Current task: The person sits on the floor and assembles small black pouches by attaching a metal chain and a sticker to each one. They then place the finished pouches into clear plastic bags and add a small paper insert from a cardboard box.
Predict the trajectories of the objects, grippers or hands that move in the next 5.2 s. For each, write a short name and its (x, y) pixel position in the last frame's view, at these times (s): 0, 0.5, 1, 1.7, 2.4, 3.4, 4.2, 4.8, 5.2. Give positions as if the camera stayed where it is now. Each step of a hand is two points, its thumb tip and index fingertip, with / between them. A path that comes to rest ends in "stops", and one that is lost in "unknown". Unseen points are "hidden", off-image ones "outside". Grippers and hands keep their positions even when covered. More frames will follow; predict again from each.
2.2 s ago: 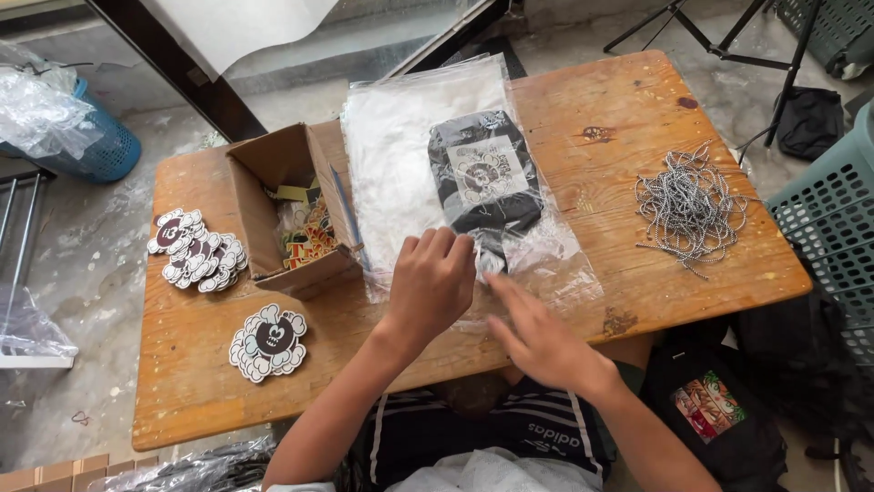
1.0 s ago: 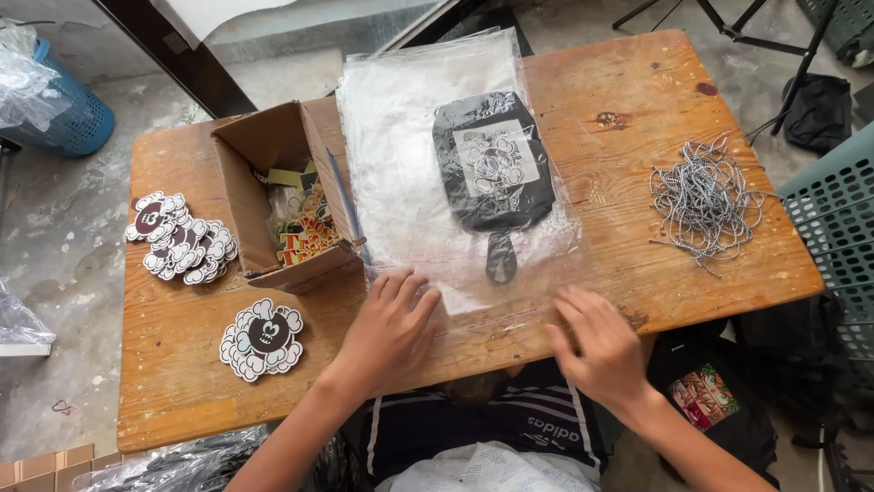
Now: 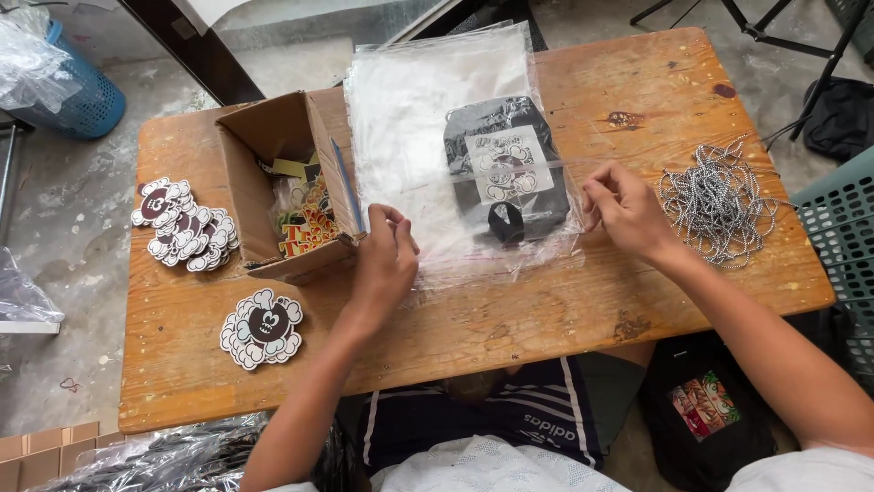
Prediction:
black pouch with white print: (505, 167) (506, 169) (502, 172) (430, 315) outside outside stops
clear plastic bag: (485, 191) (490, 186) (491, 189) (466, 277) outside outside stops
black pouch with colorful anime print: (706, 406) (706, 406) (706, 406) (706, 406) (706, 406) (706, 406) (713, 424) (825, 475) (728, 442)
left hand: (406, 223)/(403, 223) (471, 272)/(501, 219) (469, 235)/(487, 189) (348, 352)/(317, 308) outside outside/(379, 488) (717, 414)/(702, 368) (768, 415)/(744, 390) (733, 435)/(719, 369)
right hand: (589, 182)/(584, 190) (577, 190)/(578, 185) (504, 245)/(493, 203) (558, 276)/(534, 243) outside (451, 425)/(446, 414) (745, 480)/outside outside (873, 427)/(869, 408)

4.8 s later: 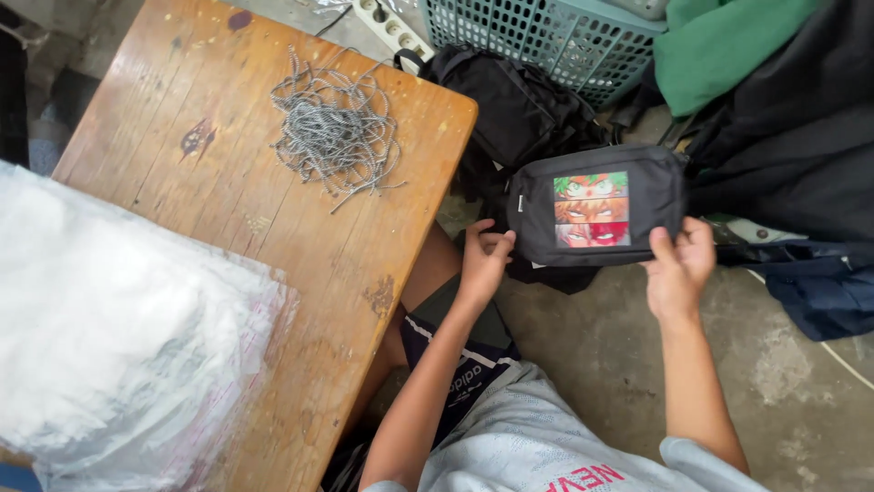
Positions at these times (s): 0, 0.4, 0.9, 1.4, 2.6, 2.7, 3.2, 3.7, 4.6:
black pouch with colorful anime print: (593, 209) (478, 319) (150, 404) (125, 385) (139, 371) stops
skull and crossbones tag: outside outside outside outside outside outside outside outside (20, 458)
left hand: (511, 233)/(494, 224) (400, 399)/(377, 327) outside outside outside outside outside outside (30, 472)/(20, 458)
right hand: (660, 226)/(674, 220) (511, 228)/(502, 211) (145, 432)/(125, 385) (249, 225)/(252, 218) outside outside outside outside (17, 430)/outside

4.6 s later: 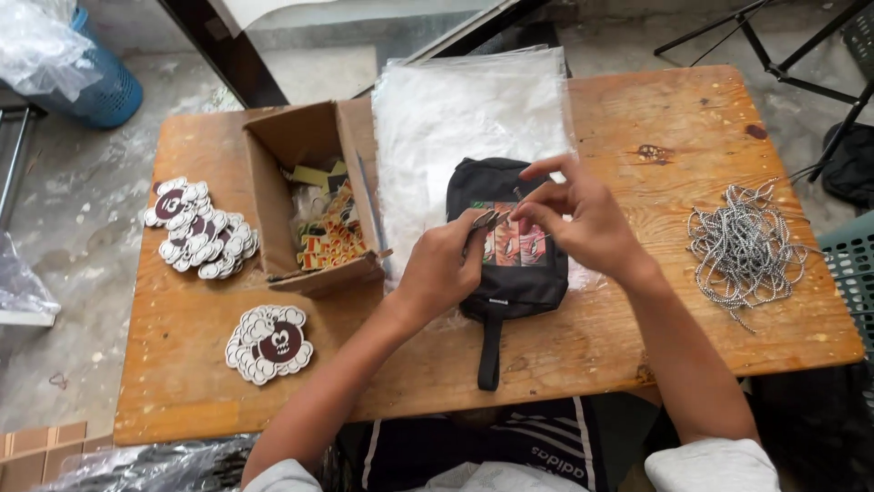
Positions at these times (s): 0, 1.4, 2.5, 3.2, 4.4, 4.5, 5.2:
skull and crossbones tag: (489, 219) (493, 246) (546, 235) (524, 263) (517, 284) (518, 286) (496, 264)
small metal ball chain: (515, 212) (493, 230) hidden (502, 295) hidden hidden (504, 281)
left hand: (484, 230)/(495, 220) (479, 245)/(493, 230) (469, 329)/(509, 305) (493, 296)/(491, 308) (487, 288)/(479, 293) (487, 287)/(482, 292) (498, 292)/(491, 294)
right hand: (522, 211)/(520, 175) (504, 243)/(492, 227) (554, 222)/(549, 227) (518, 303)/(521, 306) (538, 335)/(517, 275) (545, 319)/(517, 273) (508, 274)/(500, 293)

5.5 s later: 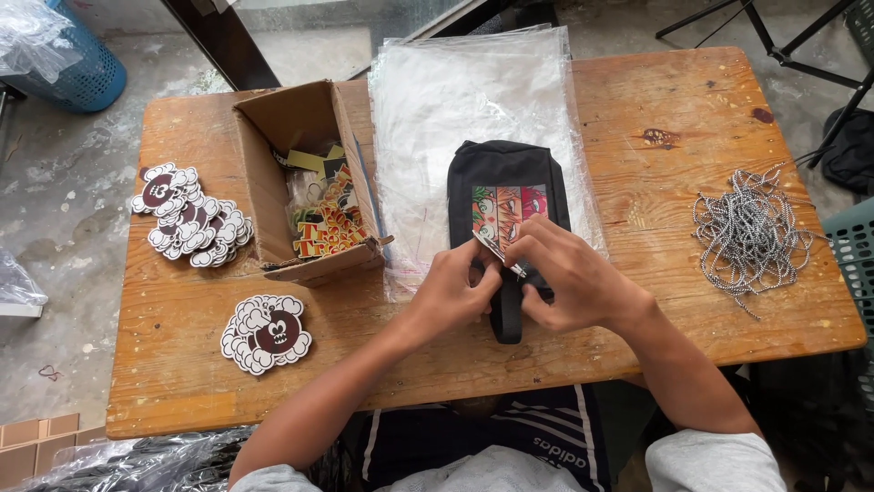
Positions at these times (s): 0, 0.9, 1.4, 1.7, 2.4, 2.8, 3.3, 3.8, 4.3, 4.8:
skull and crossbones tag: (492, 247) (492, 244) (500, 259) (512, 255) (516, 262) (517, 264) (517, 268) (518, 270) (516, 264) (507, 266)
small metal ball chain: (518, 271) (502, 275) (502, 276) (504, 274) (507, 258) (505, 254) (503, 253) (499, 255) (504, 269) (501, 262)
left hand: (499, 263)/(493, 273) (497, 288)/(488, 287) (500, 265)/(498, 272) (503, 261)/(499, 262) (500, 260)/(503, 252) (498, 256)/(493, 245) (500, 259)/(491, 244) (496, 257)/(486, 242) (498, 269)/(497, 243) (497, 260)/(506, 253)
right hand: (518, 279)/(507, 262) (506, 280)/(506, 266) (520, 268)/(515, 274) (538, 272)/(508, 279) (515, 257)/(510, 251) (511, 253)/(503, 249) (509, 255)/(502, 248) (502, 258)/(496, 250) (511, 273)/(514, 272) (507, 253)/(498, 256)

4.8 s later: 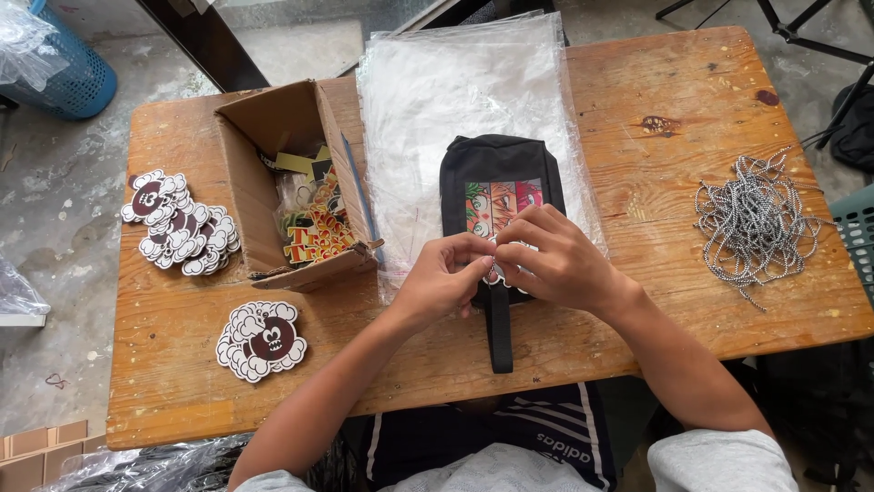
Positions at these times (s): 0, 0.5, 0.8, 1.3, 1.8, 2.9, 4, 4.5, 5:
small metal ball chain: (494, 262) (497, 263) (497, 270) (501, 259) (495, 256) (497, 265) (498, 262) (496, 270) (495, 280)
left hand: (491, 261)/(500, 253) (488, 262)/(485, 264) (485, 264)/(487, 273) (496, 258)/(499, 252) (493, 254)/(493, 253) (492, 263)/(493, 262) (491, 256)/(495, 262) (488, 260)/(489, 264) (485, 260)/(483, 252)
right hand: (500, 254)/(491, 257) (506, 252)/(508, 258) (502, 269)/(512, 269) (505, 252)/(503, 259) (500, 259)/(496, 253) (500, 257)/(505, 259) (500, 254)/(506, 261) (502, 260)/(505, 259) (519, 288)/(513, 259)

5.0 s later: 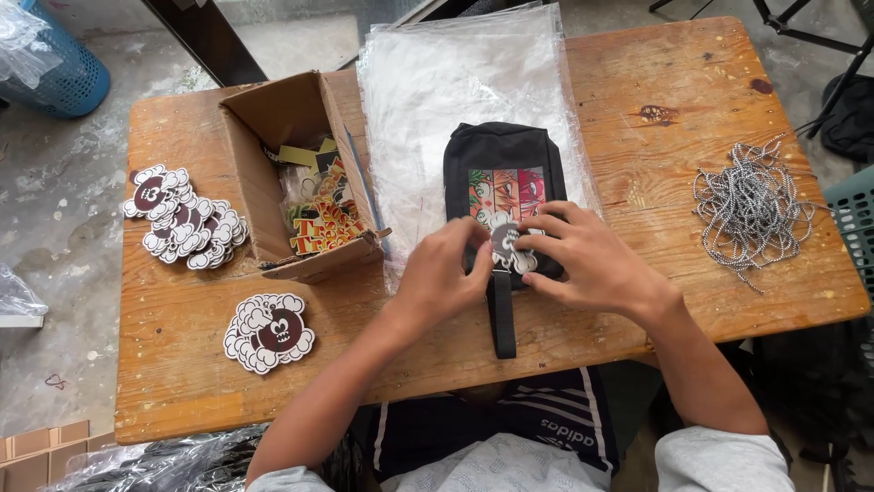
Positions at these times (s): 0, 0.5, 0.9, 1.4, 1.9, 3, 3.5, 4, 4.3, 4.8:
black pouch with colorful anime print: (505, 200) (514, 201) (570, 212) (650, 275) (666, 334) (553, 183) (542, 170) (533, 179) (548, 179) (540, 188)
skull and crossbones tag: (509, 243) (512, 224) (580, 237) (665, 292) (698, 356) (561, 194) (539, 170) (523, 192) (538, 187) (528, 208)
small metal ball chain: (501, 267) (510, 257) (598, 284) (684, 333) (733, 405) (568, 233) hidden hidden hidden hidden
clear plastic bag: hidden hidden (465, 164) (476, 161) (522, 156) (555, 188) (535, 195) (523, 205) (533, 208) (519, 222)
left hand: (491, 247)/(488, 239) (479, 225)/(446, 194) (564, 233)/(549, 225) (450, 238)/(472, 194) (507, 209)/(512, 204) (551, 252)/(563, 240) (519, 292)/(517, 272) (433, 309)/(429, 292) (432, 313)/(426, 300) (485, 324)/(453, 311)
right hand: (525, 274)/(518, 245) (558, 231)/(576, 189) (676, 250)/(660, 225) (702, 314)/(706, 284) (754, 378)/(743, 328) (582, 227)/(574, 207) (559, 185)/(542, 181) (551, 226)/(578, 209) (551, 261)/(598, 223) (623, 315)/(642, 290)

